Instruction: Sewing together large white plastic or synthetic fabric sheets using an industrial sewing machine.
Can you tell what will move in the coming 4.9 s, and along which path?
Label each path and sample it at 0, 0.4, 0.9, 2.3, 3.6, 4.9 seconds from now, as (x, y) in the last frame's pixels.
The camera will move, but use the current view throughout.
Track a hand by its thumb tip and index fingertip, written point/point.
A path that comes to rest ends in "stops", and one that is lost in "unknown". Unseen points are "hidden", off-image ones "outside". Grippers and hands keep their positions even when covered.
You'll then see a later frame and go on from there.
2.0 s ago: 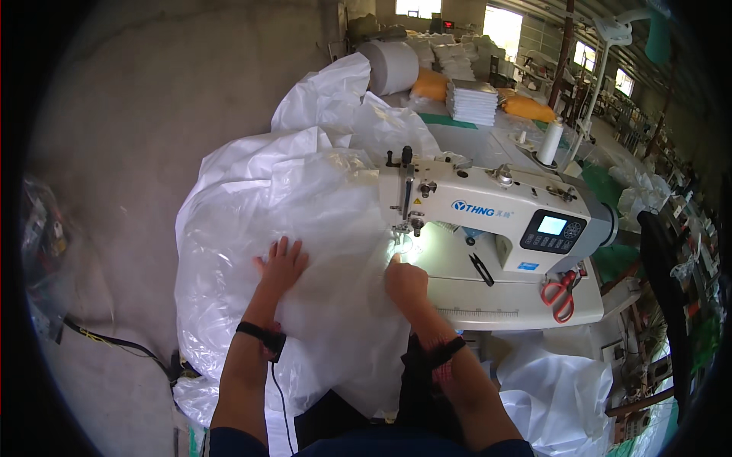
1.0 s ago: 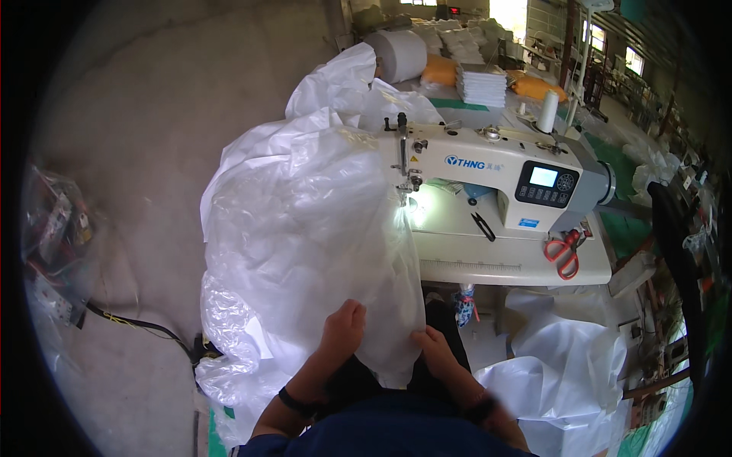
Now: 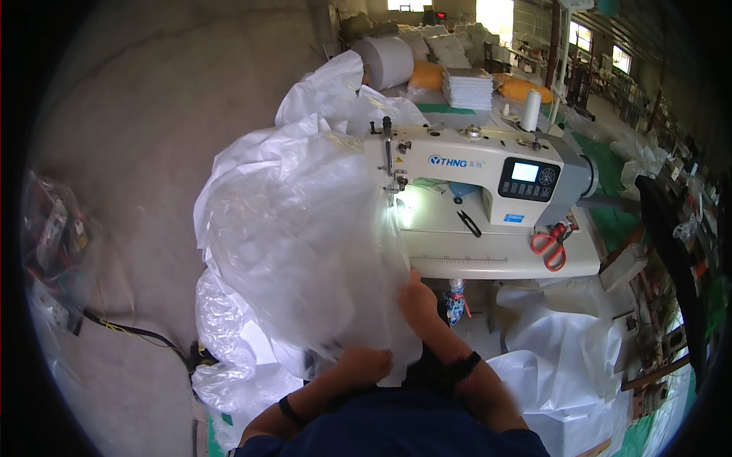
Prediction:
large translucent white plastic sheeting: (307, 234) (301, 240) (290, 237) (286, 221) (294, 212) (302, 221)
left hand: (391, 370)/(382, 367) (397, 364)/(401, 357) (223, 372)/(233, 359) (306, 296)/(303, 287) (325, 249)/(317, 242) (368, 299)/(371, 286)
right hand: (405, 287)/(412, 280) (407, 287)/(409, 270) (385, 281)/(389, 265) (397, 277)/(394, 280) (389, 263)/(388, 265) (403, 278)/(396, 284)

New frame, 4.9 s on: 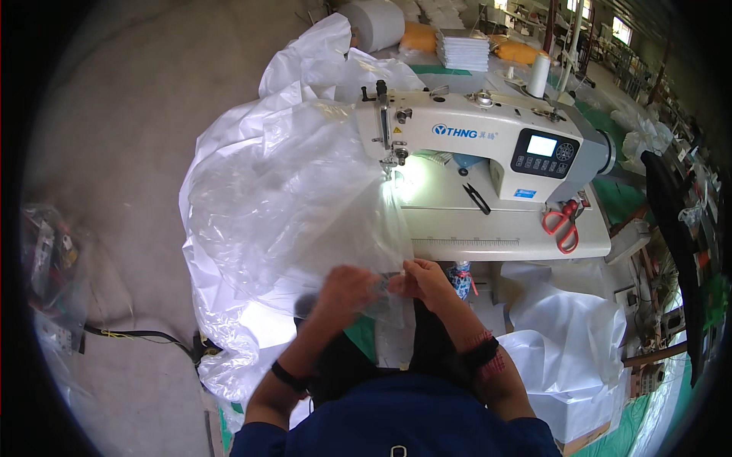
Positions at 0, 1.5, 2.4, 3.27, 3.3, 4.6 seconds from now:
large translucent white plastic sheeting: (292, 206) (289, 203) (293, 200) (282, 202) (282, 203) (277, 170)
left hand: (369, 288)/(373, 274) (399, 293)/(402, 271) (379, 255)/(381, 239) (387, 265)/(401, 246) (386, 265)/(399, 246) (305, 206)/(313, 192)
right hand: (407, 261)/(399, 268) (400, 258)/(398, 264) (402, 255)/(393, 257) (409, 251)/(411, 243) (409, 252)/(412, 241) (390, 207)/(394, 194)

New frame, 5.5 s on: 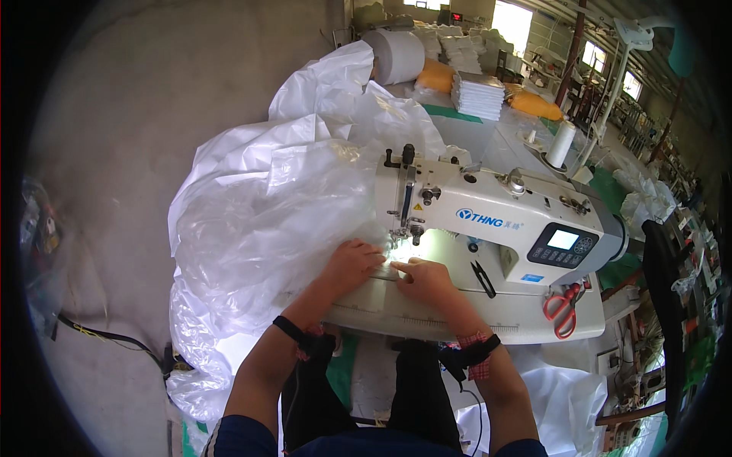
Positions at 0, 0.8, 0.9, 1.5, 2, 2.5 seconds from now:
left hand: (374, 267)/(382, 259) (383, 260)/(386, 254) (383, 258)/(384, 255) (383, 253)/(388, 249) (387, 255)/(381, 255) (379, 265)/(387, 257)
right hand: (400, 278)/(396, 267) (394, 257)/(397, 257) (396, 259)/(397, 258) (396, 255)/(399, 255) (394, 253)/(400, 254) (399, 249)/(404, 257)

